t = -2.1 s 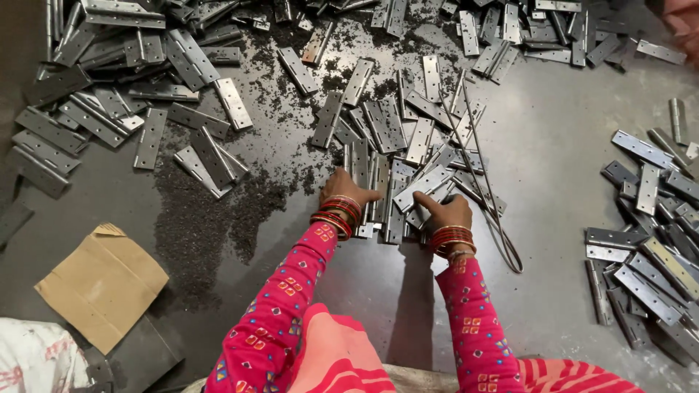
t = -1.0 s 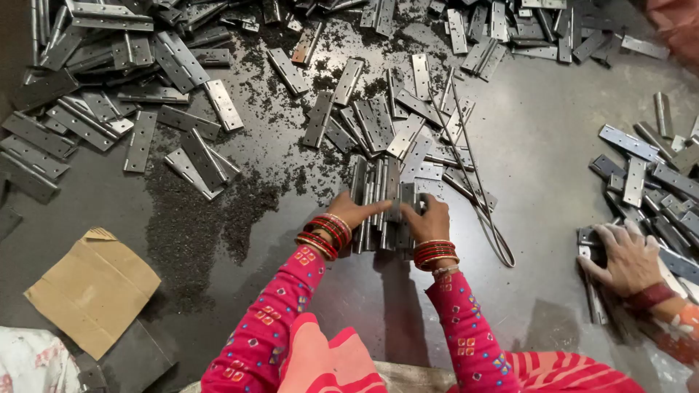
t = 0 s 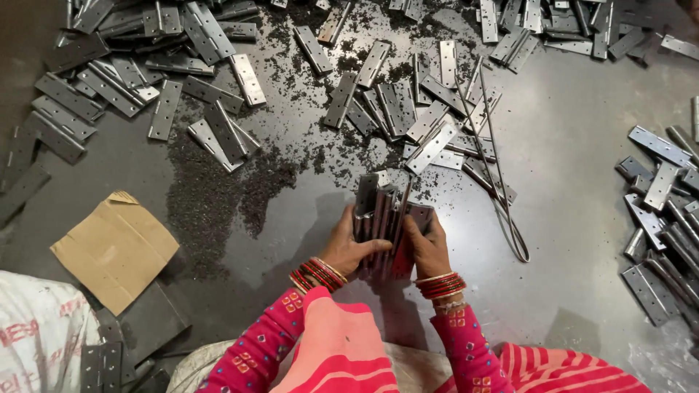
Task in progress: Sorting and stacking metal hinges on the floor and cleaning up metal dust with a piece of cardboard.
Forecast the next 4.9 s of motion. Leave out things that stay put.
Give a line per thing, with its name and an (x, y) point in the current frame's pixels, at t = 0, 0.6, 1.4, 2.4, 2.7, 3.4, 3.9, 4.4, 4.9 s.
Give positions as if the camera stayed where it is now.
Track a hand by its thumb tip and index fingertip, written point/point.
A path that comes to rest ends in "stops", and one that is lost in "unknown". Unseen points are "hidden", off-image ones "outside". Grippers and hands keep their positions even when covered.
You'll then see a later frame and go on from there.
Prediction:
bundle of steel hinges: (388, 224) (362, 252) (343, 243) (322, 255) (312, 234) (293, 253) (288, 242) (286, 272) (414, 270)
left hand: (389, 244)/(372, 207) (356, 274)/(351, 210) (347, 260)/(337, 231) (323, 277)/(318, 223) (312, 256)/(304, 221) (299, 276)/(292, 242) (294, 268)/(279, 235) (301, 280)/(285, 241) (408, 291)/(394, 240)
right hand: (409, 219)/(408, 213) (356, 283)/(368, 210) (346, 244)/(360, 216) (316, 282)/(330, 218) (311, 249)/(323, 223) (300, 291)/(305, 238) (295, 262)/(306, 233) (278, 300)/(299, 238) (391, 293)/(424, 238)

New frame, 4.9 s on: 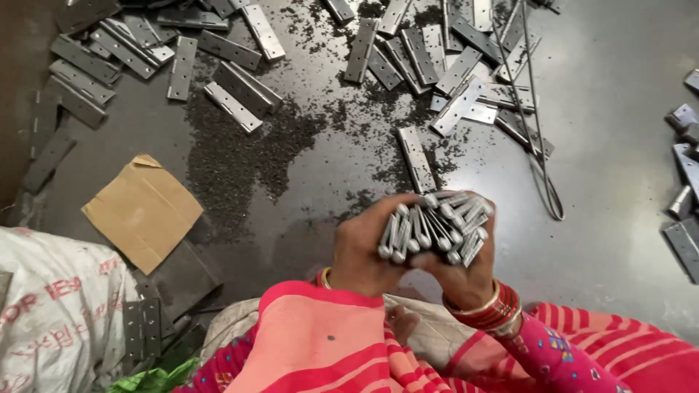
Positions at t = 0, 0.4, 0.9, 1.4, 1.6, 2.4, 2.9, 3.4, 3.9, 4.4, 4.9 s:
bundle of steel hinges: (433, 229) (460, 224) (479, 238) (447, 209) (467, 229) (485, 202) (690, 205) outside stops
steel hinge: (416, 159) (416, 159) (416, 159) (416, 159) (416, 159) (416, 159) (416, 159) (421, 138) (391, 166) (385, 168) (356, 27)
bundle of steel hinges: hidden hidden hidden hidden hidden hidden hidden hidden (521, 132) (505, 133) (458, 100)
left hand: (426, 251)/(411, 199) (456, 230)/(460, 191) (475, 253)/(466, 187) (447, 230)/(437, 190) (469, 241)/(458, 186) (507, 217)/(503, 189) (526, 258)/(546, 220) (432, 188)/(443, 177) (404, 173)/(412, 167) (394, 179)/(398, 170) (367, 51)/(353, 43)
right hand: (408, 253)/(444, 196) (438, 243)/(467, 200) (450, 258)/(498, 197) (431, 231)/(453, 200) (440, 252)/(486, 192) outside outside (537, 177)/(555, 170) (532, 161)/(551, 150) (511, 151)/(524, 143) (455, 94)/(485, 99)

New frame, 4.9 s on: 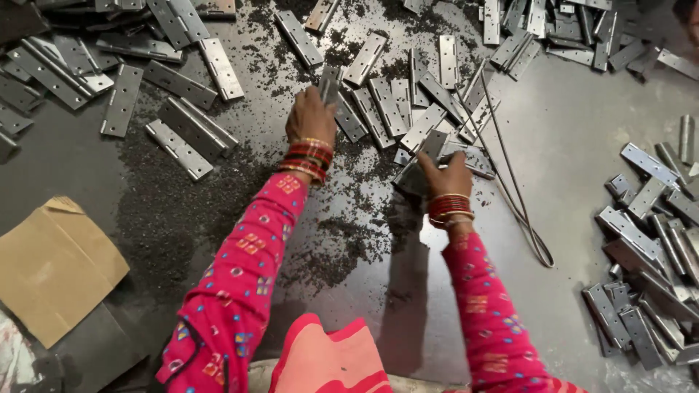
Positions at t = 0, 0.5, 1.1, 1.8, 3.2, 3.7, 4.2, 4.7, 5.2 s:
steel hinge: (328, 87) (341, 97) (398, 176) (382, 154) hidden hidden hidden hidden hidden
bundle of steel hinges: (424, 164) (440, 158) (449, 166) (393, 135) (385, 199) (402, 199) (390, 224) (459, 241) (506, 240)
left hand: (339, 113)/(324, 103) (346, 116)/(329, 100) (410, 168)/(391, 164) (401, 152)/(393, 139) unknown
right hand: (422, 159)/(448, 165) (445, 171)/(454, 147) (436, 166)/(448, 166) outside/(678, 373) (621, 361)/(620, 351) (641, 347)/(648, 349) (592, 308)/(591, 295) (436, 263)/(465, 221) (476, 247)/(505, 211)

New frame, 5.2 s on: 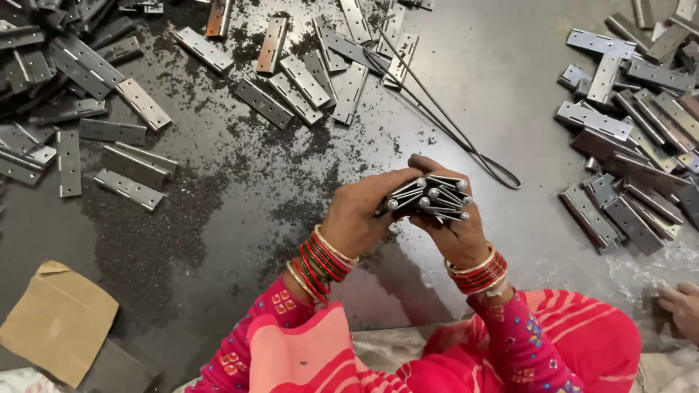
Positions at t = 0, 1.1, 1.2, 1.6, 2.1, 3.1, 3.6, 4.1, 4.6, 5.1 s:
bundle of steel hinges: (428, 199) (413, 199) (417, 200) (459, 198) (478, 201) (472, 212) (473, 210) (468, 211) (343, 276) (323, 278)
folded steel hinge: hidden hidden hidden (386, 196) (294, 209) (180, 210) (300, 254) (259, 284) hidden hidden
left hand: (398, 207)/(410, 164) (385, 210)/(389, 182) (390, 210)/(390, 185) (393, 220)/(386, 209) (305, 223)/(291, 216) (199, 212)/(186, 216) (307, 269)/(298, 263) (261, 296)/(248, 288) (325, 278)/(312, 261) (323, 280)/(315, 239)
right hand: (407, 214)/(422, 170) (397, 214)/(399, 198) (408, 211)/(409, 195) (456, 196)/(451, 191) (477, 192)/(475, 189) (467, 203)/(471, 197) (468, 201)/(470, 195) (465, 204)/(468, 198) (353, 266)/(353, 251) (331, 296)/(324, 242)

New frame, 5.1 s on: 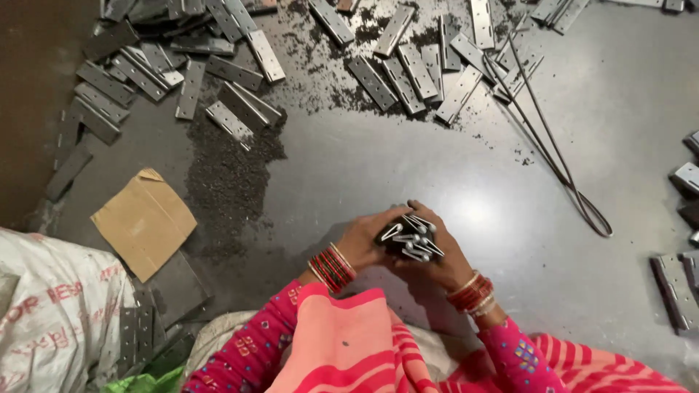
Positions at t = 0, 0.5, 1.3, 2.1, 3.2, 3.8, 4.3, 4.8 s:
looped metal wire tool: (546, 142) (546, 142) (546, 142) (546, 142) (582, 92) (576, 120) stops
bundle of steel hinges: (410, 238) (443, 223) (473, 201) outside hidden hidden hidden hidden
bundle of steel hinges: hidden hidden hidden hidden (242, 104) (213, 121) (228, 90) (195, 79)
left hand: (401, 243)/(409, 202) (410, 228)/(427, 183) (468, 226)/(467, 185) (434, 240)/(431, 218) (375, 75)/(379, 74) (193, 119)/(176, 123) (217, 108)/(197, 107) (184, 99)/(147, 86)
right hand: (402, 260)/(412, 209) (415, 242)/(435, 194) outside (598, 179)/(629, 175) (521, 131)/(540, 124) (218, 119)/(231, 105) (225, 102)/(237, 88) (218, 83)/(215, 63)

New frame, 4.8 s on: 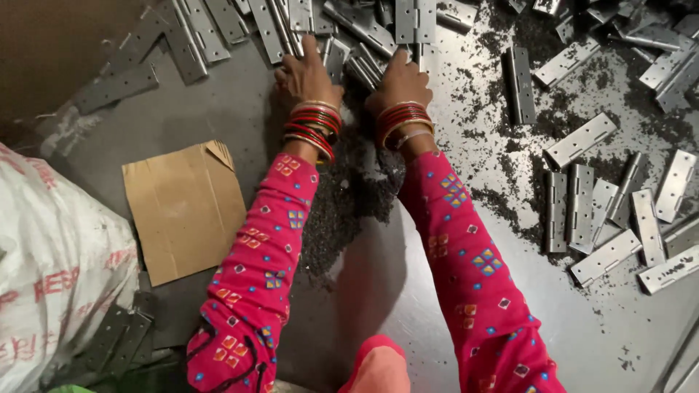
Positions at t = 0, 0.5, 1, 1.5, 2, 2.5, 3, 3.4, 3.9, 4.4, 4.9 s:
bundle of steel hinges: (352, 66) (494, 62) (467, 69) (525, 205) (472, 335) (548, 344) (497, 296) outside outside outside (512, 389)
left hand: (334, 93)/(304, 52) (429, 65)/(403, 43) (447, 100)/(426, 73) (542, 243)/(527, 191) (468, 387)/(501, 328) outside/(592, 352) (498, 342)/(522, 306) outside outside outside outside
right hand: (380, 93)/(392, 70) (484, 90)/(503, 79) (478, 97)/(495, 87) (537, 250)/(547, 221) (474, 374)/(503, 325) outside/(586, 351) (501, 348)/(526, 319) outside outside outside outside

